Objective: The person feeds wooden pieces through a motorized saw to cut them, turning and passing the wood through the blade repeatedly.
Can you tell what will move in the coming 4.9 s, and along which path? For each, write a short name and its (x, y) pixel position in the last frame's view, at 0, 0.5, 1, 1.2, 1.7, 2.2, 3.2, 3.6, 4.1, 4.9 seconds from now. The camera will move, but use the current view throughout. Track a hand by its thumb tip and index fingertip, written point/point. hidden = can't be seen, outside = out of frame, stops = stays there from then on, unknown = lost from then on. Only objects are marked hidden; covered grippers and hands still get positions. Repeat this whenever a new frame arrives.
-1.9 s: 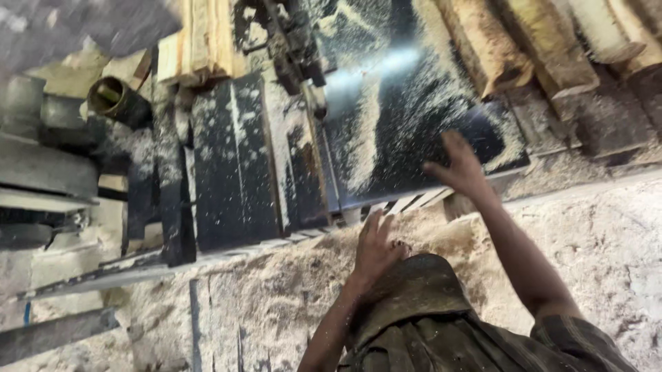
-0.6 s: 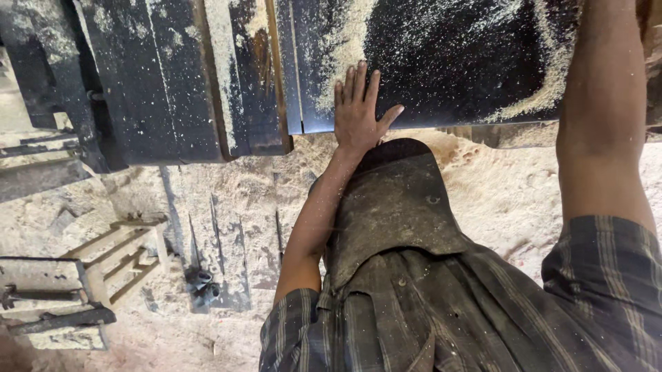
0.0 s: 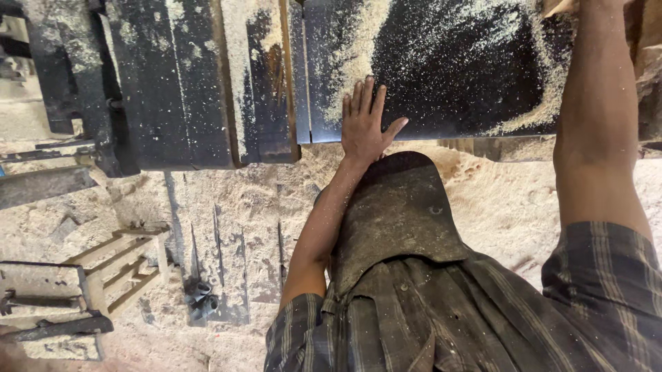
curved pale orange log: (559, 6) (500, 88) (454, 154) (450, 157) (432, 166) (389, 229) (321, 152) (307, 105) (305, 71) (323, 94)
left hand: (404, 121)/(380, 87) (412, 122)/(387, 88) (401, 156)/(384, 124) (393, 159)/(380, 130) (415, 199)/(401, 178) (368, 257)/(366, 228) (333, 230)/(323, 202) (333, 203)/(317, 183) (341, 171)/(326, 153) (344, 139)/(331, 122)
right hand: (530, 32)/outside (508, 65)/(550, 24) (444, 145)/(487, 113) (417, 188)/(461, 156) (422, 201)/(468, 171) (368, 275)/(418, 242) (348, 209)/(373, 179) (346, 167)/(373, 137) (349, 139)/(374, 105) (349, 99)/(377, 64)

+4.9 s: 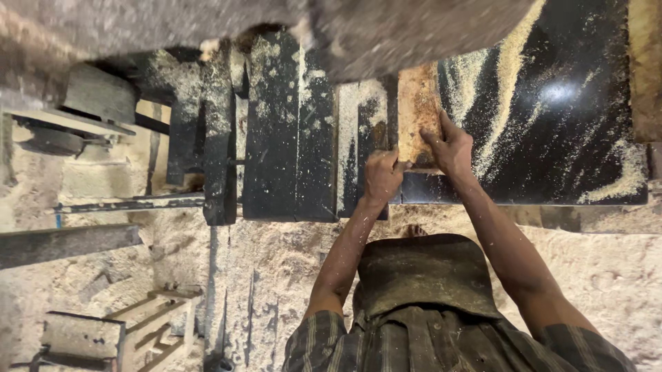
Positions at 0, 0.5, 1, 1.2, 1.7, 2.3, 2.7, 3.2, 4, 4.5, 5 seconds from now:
curved pale orange log: (418, 109) (430, 80) (434, 57) (443, 30) outside (461, 101) (402, 223) (407, 172) (428, 148) (430, 134) (443, 93)
left hand: (411, 164)/(400, 151) (411, 162)/(398, 147) (412, 163)/(400, 146) (403, 159)/(396, 144) (412, 171)/(398, 147) (438, 236)/(417, 212) (393, 304)/(390, 287) (404, 253)/(376, 220) (410, 220)/(387, 189) (412, 229)/(384, 190) (419, 211)/(385, 165)
right hand: (422, 128)/(445, 106) (430, 106)/(445, 88) (454, 30)/(453, 20) (457, 14)/(449, 21) (435, 244)/(421, 229) (434, 161)/(482, 114) (387, 279)/(421, 234) (390, 216)/(424, 175) (401, 183)/(436, 145) (415, 217)/(441, 190) (414, 192)/(439, 163)

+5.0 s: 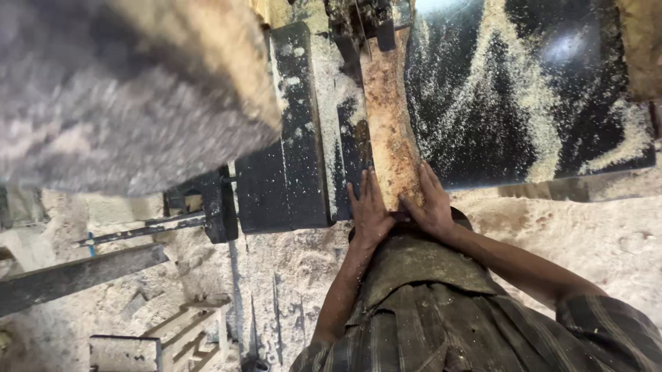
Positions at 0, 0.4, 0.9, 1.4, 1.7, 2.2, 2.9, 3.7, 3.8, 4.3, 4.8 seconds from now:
curved pale orange log: (389, 109) (390, 99) (386, 75) (553, 67) stops
long yellowish log with a bent end: (641, 50) (641, 50) (641, 50) (641, 50) (636, 35) (479, 189) (381, 266) (376, 192) (379, 187) (385, 153) (388, 108)
left hand: (410, 212)/(369, 171) (400, 190)/(368, 147) (401, 149)/(364, 96) (385, 163)/(344, 135) (386, 175)/(350, 151) (427, 237)/(397, 205) (406, 361)/(392, 308) (394, 357)/(379, 290) (396, 347)/(384, 285) (395, 299)/(378, 238) (394, 227)/(377, 182)
right hand: (401, 194)/(423, 163) (404, 167)/(422, 139) (399, 111)/(415, 87) (559, 40)/(612, 15) (583, 65)/(649, 19) (455, 224)/(499, 190) (383, 307)/(418, 260) (376, 288)/(412, 239) (379, 281)/(415, 233) (416, 280)/(420, 221) (419, 213)/(420, 153)

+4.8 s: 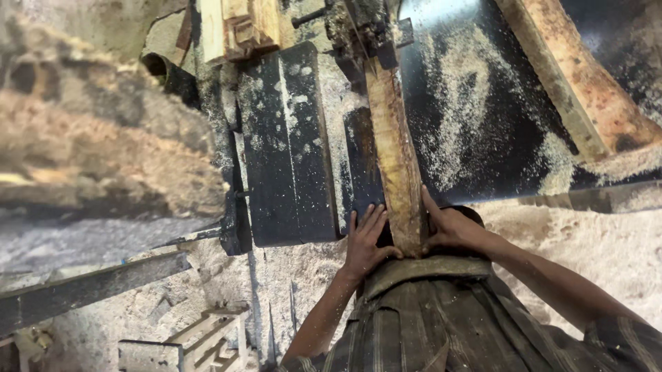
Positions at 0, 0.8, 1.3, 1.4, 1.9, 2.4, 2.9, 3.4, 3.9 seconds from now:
curved pale orange log: (574, 72) (574, 72) (574, 72) (527, 44) (422, 177) (384, 191) (383, 134) (378, 114) (375, 112)
long yellowish log with a bent end: (394, 139) (390, 103) (544, 81) stops
left hand: (401, 257)/(384, 211) (394, 183)/(378, 156) (389, 159)/(362, 130) (395, 181)/(367, 150) (437, 283)/(419, 247) (409, 290)/(400, 260) (423, 246)/(382, 201) (413, 197)/(377, 157) (404, 217)/(377, 186)
right hand: (426, 243)/(428, 182) (413, 175)/(418, 114) (478, 66)/(504, 12) (522, 68)/(562, 55) (405, 255)/(449, 212) (383, 273)/(412, 218) (393, 206)/(414, 171) (385, 160)/(407, 125) (397, 185)/(410, 153)

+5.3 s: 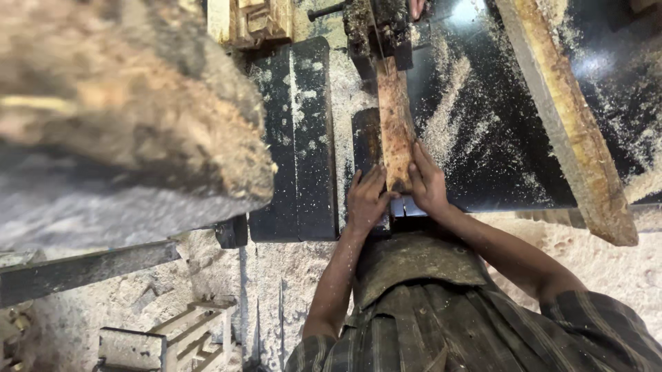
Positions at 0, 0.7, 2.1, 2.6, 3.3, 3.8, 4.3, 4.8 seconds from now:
curved pale orange log: (394, 114) (496, 65) (496, 65) (496, 65) (496, 65) (496, 65) (460, 102) (393, 204)
long yellowish log with a bent end: (564, 119) (533, 82) (390, 173) (391, 136) (390, 101) (389, 82) hidden hidden
left hand: (399, 194)/(385, 170) (398, 185)/(381, 157) (412, 315)/(384, 271) (424, 269)/(386, 219) (412, 179)/(374, 140) (412, 132)/(373, 97) (422, 223)/(393, 186) (415, 333)/(396, 283)
right hand: (412, 162)/(415, 142) (510, 98)/(551, 70) (377, 269)/(410, 220) (389, 218)/(414, 181) (402, 180)/(410, 141) (406, 128)/(422, 85) (457, 148)/(472, 118) (384, 311)/(415, 255)

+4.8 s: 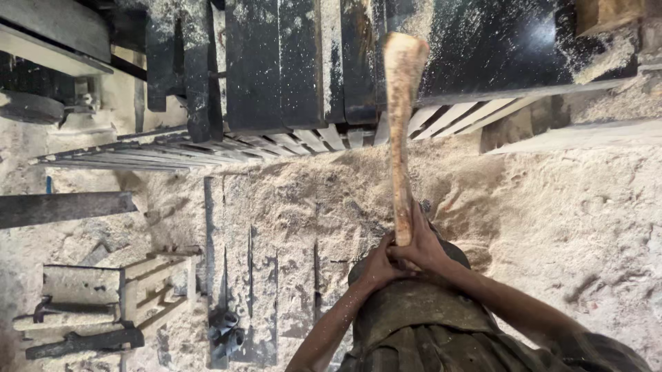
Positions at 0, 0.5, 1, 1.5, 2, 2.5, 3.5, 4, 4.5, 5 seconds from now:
curved pale orange log: (399, 145) (397, 104) (413, 46) (409, 44) outside outside outside outside hidden hidden
brown bark-covered log: (607, 16) (607, 16) (607, 16) (607, 16) (607, 16) (607, 16) (607, 16) outside (420, 117) (393, 112)
left hand: (417, 274)/(397, 229) (402, 219)/(377, 192) (420, 192)/(396, 143) (415, 165)/(393, 113) (413, 141)/(385, 89) (405, 128)/(395, 108) (383, 74)/(370, 54) (396, 110)/(373, 80) (414, 267)/(409, 212) (394, 266)/(376, 210)
right hand: (389, 252)/(420, 197) (388, 195)/(412, 141) (396, 160)/(423, 105) (394, 131)/(420, 77) (388, 96)/(415, 52) (399, 131)/(424, 94) (463, 25)/outside (503, 44)/outside (403, 240)/(446, 192) (381, 233)/(420, 186)

